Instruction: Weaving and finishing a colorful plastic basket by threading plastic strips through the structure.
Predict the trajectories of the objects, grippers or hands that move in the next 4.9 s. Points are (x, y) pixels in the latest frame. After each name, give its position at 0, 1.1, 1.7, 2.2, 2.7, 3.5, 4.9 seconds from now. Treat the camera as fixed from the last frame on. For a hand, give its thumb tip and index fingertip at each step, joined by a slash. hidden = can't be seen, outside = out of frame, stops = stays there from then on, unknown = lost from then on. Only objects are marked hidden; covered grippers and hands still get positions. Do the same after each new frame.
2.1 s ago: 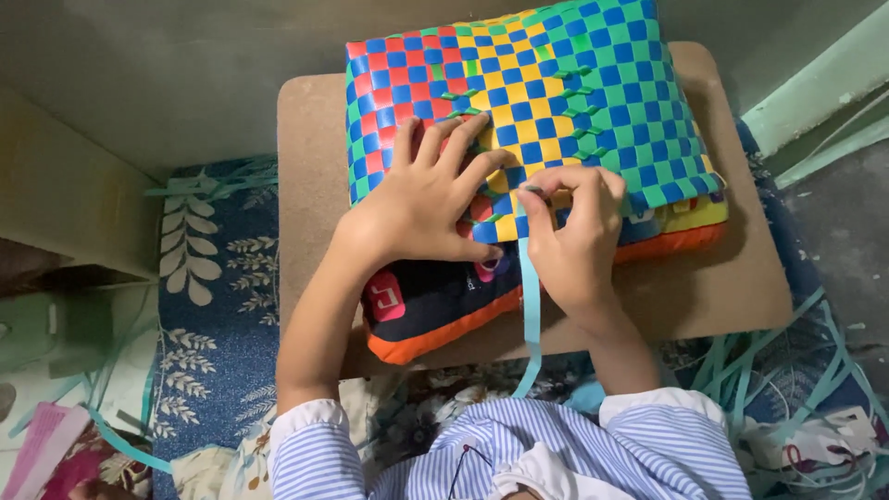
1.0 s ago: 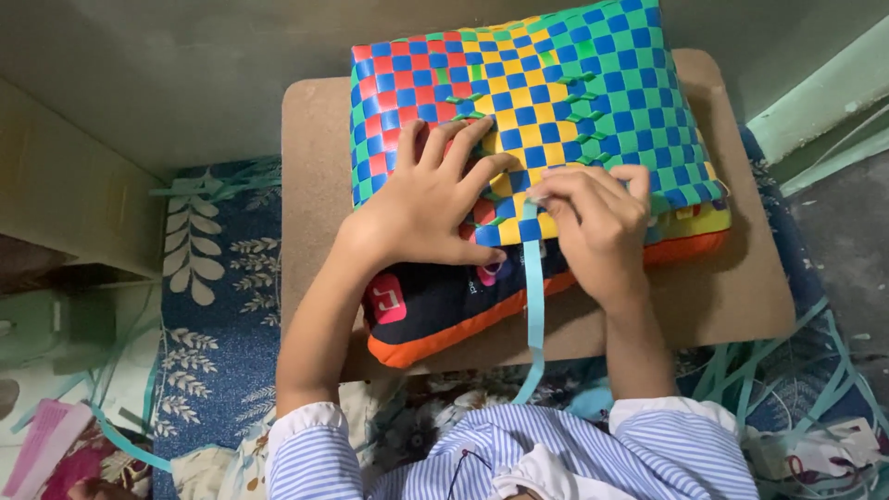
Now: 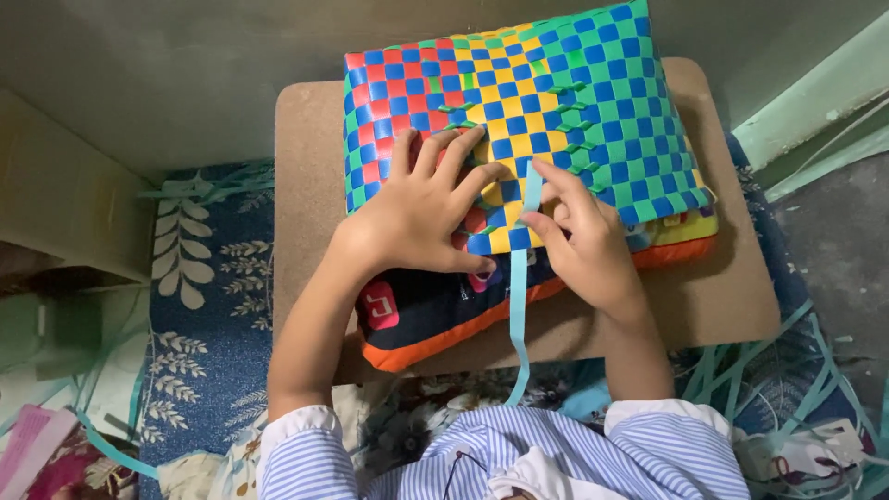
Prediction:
light blue plastic strip: (518, 292) (512, 307) (519, 308) (517, 307) (518, 313) (535, 326) (523, 300)
right hand: (526, 217)/(535, 165) (527, 230)/(516, 207) (541, 221)/(513, 199) (523, 206)/(510, 199) (525, 208)/(516, 207) (525, 210)/(520, 217) (523, 206)/(503, 190)

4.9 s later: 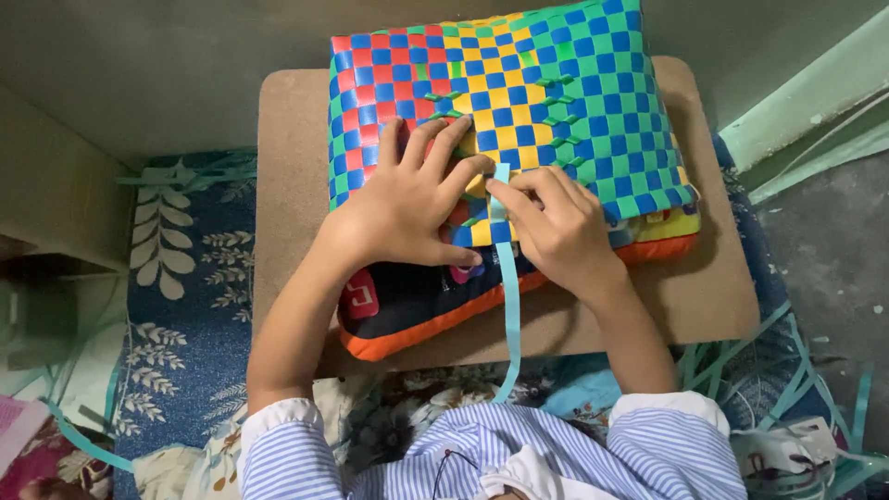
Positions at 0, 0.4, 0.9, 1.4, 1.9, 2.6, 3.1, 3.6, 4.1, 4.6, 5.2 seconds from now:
light blue plastic strip: (510, 292) (509, 290) (503, 287) (500, 289) (496, 282) (503, 271) (506, 273) (501, 271) (510, 277) stops
left hand: (475, 259)/(482, 159) (475, 261)/(485, 159) (478, 262)/(484, 155) (473, 262)/(484, 159) (471, 263)/(484, 158) (472, 260)/(482, 150) (475, 262)/(494, 152) (474, 263)/(494, 144) (475, 260)/(495, 148) (473, 265)/(490, 139) (454, 238)/(466, 148)
right hand: (512, 197)/(492, 180) (519, 195)/(504, 182) (519, 174)/(505, 158) (519, 204)/(508, 193) (521, 188)/(517, 174) (488, 207)/(492, 149) (499, 209)/(484, 196) (506, 200)/(501, 178) (499, 205)/(495, 190) (512, 202)/(504, 147) (531, 193)/(500, 173)

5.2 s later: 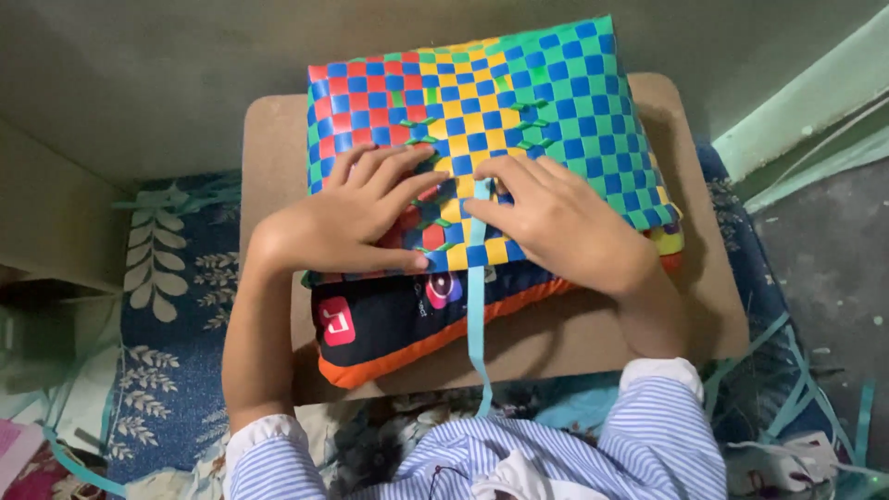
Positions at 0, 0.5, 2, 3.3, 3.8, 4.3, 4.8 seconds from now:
right hand: (500, 219)/(468, 201) (492, 207)/(475, 201) (480, 226)/(474, 227) (489, 232)/(469, 228) (472, 216)/(466, 212) (485, 158)/(471, 154) (489, 193)/(462, 187)

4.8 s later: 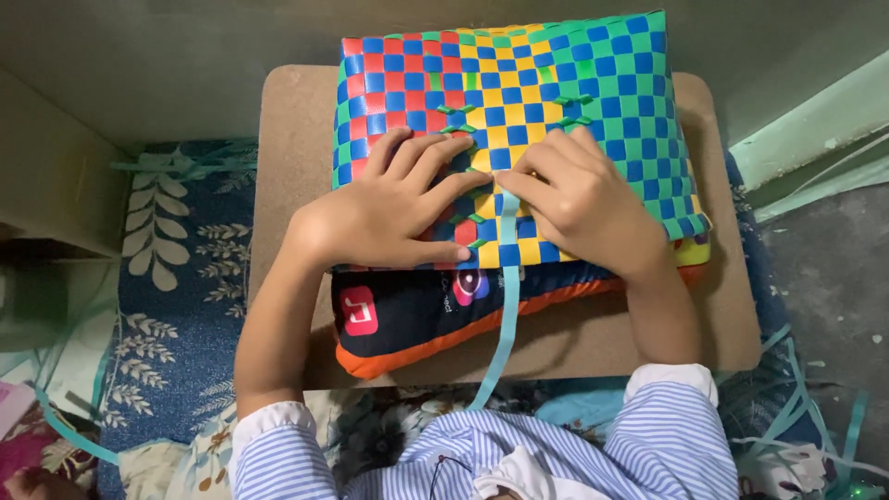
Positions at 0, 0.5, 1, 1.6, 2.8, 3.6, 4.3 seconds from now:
light blue plastic strip: (510, 294) (513, 298) (513, 298) (515, 313) (507, 300) stops
left hand: (464, 253)/(479, 173) (465, 256)/(481, 172) (465, 258)/(477, 177) (463, 257)/(478, 155) (511, 211)/(476, 178) (512, 221)/(493, 161) (507, 206)/(489, 180)
right hand: (530, 184)/(503, 176) (519, 171)/(510, 169) (523, 176)/(509, 175) (520, 170)/(514, 176) (538, 168)/(524, 151) stops

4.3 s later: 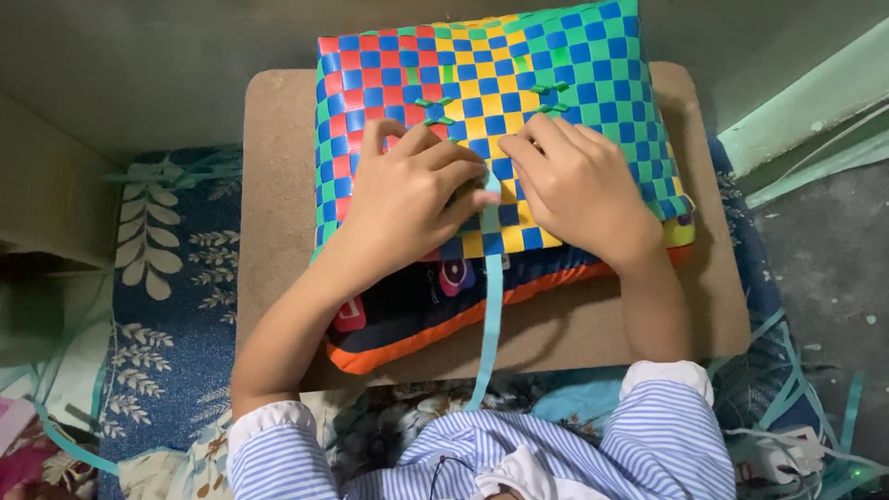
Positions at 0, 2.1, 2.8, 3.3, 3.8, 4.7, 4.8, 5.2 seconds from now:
multicolored woven plastic basket: (492, 129) (507, 119) (508, 119) (510, 132) (508, 130) (512, 122) stops
light blue plastic strip: (495, 292) (613, 201) (686, 221) (743, 235) (645, 50) (404, 4) (380, 4) outside
left hand: (495, 196)/(476, 171) (476, 254)/(489, 150) (448, 257)/(483, 168) (506, 294)/(537, 224) (496, 224)/(521, 179) (475, 168)/(428, 92) (464, 158)/(425, 73) (487, 203)/(486, 116)
right hand: (525, 154)/(507, 140) outside unknown

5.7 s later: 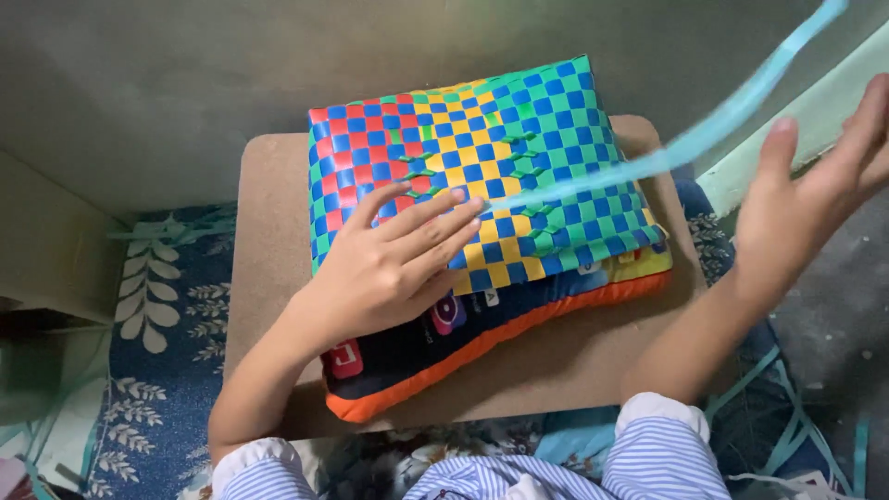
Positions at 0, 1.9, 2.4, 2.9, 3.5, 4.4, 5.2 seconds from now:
multicolored woven plastic basket: (475, 178) (469, 180) (469, 171) (461, 168) (423, 166) (380, 223) (357, 212)
navy cushion with orange edging: (490, 311) (486, 319) (477, 301) (430, 283) (385, 276) (275, 293) (251, 272)
light blue plastic strip: (688, 146) hidden hidden hidden (724, 282) (547, 263) (575, 351)
left hand: (452, 265)/(477, 217) (460, 303)/(460, 235) (403, 289)/(436, 231) (336, 221)/(342, 180) (555, 290)/(580, 280) (412, 361)/(437, 345) (418, 408)/(430, 358)

